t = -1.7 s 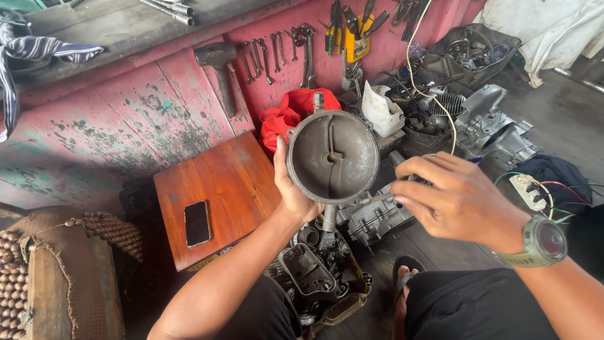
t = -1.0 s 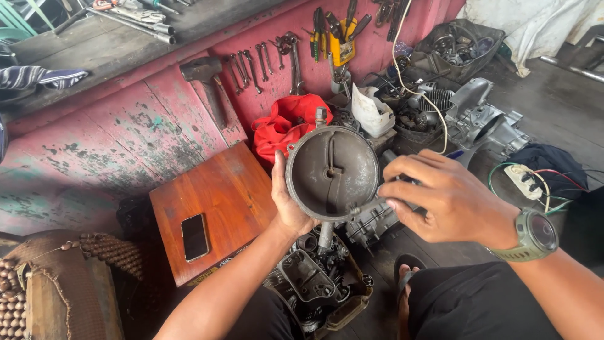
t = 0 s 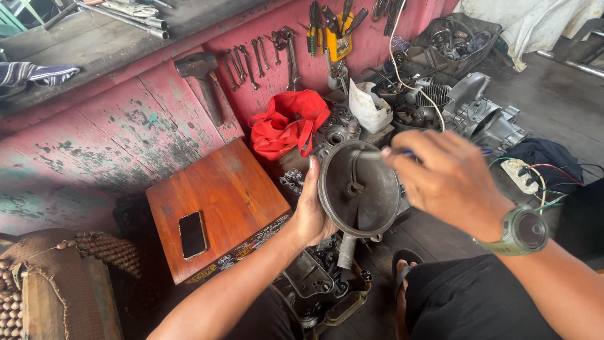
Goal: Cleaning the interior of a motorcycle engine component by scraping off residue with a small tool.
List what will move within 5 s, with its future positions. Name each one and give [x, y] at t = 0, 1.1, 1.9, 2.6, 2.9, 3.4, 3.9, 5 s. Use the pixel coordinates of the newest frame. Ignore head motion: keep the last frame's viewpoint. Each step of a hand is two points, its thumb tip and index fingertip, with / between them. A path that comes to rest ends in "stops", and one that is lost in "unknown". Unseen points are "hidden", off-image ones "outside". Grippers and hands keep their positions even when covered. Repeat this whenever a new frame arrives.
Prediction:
round gray metal engine cover: [360, 189] [361, 192] [350, 196] stops
small blue-handled brush: [415, 153] [408, 160] [410, 151] [408, 156] [407, 164] [400, 169] [398, 173] [395, 179]
left hand: [313, 159]/[362, 150] [313, 162]/[368, 155] [295, 160]/[358, 155] stops
right hand: [397, 158]/[390, 159] [385, 161]/[392, 169] [399, 158]/[390, 161] [395, 160]/[383, 161] [382, 165]/[381, 168] [379, 170]/[378, 174] [379, 177]/[379, 181] [379, 183]/[372, 182]

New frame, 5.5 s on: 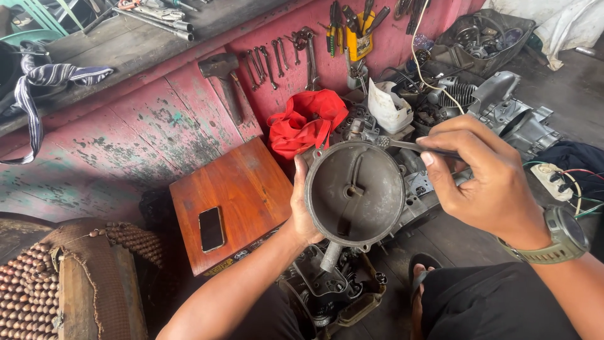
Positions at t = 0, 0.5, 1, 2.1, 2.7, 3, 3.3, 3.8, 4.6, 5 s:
round gray metal engine cover: [355, 193] [357, 197] [365, 204] stops
small blue-handled brush: [442, 152] [451, 144] [435, 157] [414, 165] [419, 159] [419, 158] [419, 153] [399, 174] [418, 156] [421, 157]
left hand: [296, 159]/[353, 150] [301, 161]/[354, 155] [323, 174]/[358, 171] [347, 193]/[375, 155] [343, 191]/[373, 156] [339, 188]/[376, 158] [329, 181]/[369, 174] [334, 181]/[371, 169] [333, 180]/[372, 169] [336, 177]/[366, 188]
right hand: [427, 152]/[423, 146] [435, 146]/[436, 135] [416, 164]/[409, 148] [408, 168]/[391, 169] [407, 162]/[403, 169] [406, 163]/[403, 165] [415, 154]/[405, 155] [396, 173]/[381, 180] [404, 155]/[404, 168] [404, 157]/[400, 170]

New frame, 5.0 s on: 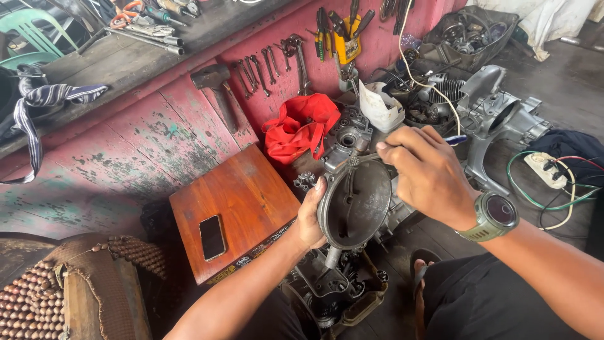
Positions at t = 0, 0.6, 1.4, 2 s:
left hand: [324, 175]/[355, 185] [318, 170]/[350, 178] [311, 179]/[346, 177] [323, 180]/[354, 166]
right hand: [387, 152]/[384, 165] [390, 164]/[380, 172] [401, 151]/[394, 138] [389, 158]/[383, 154]

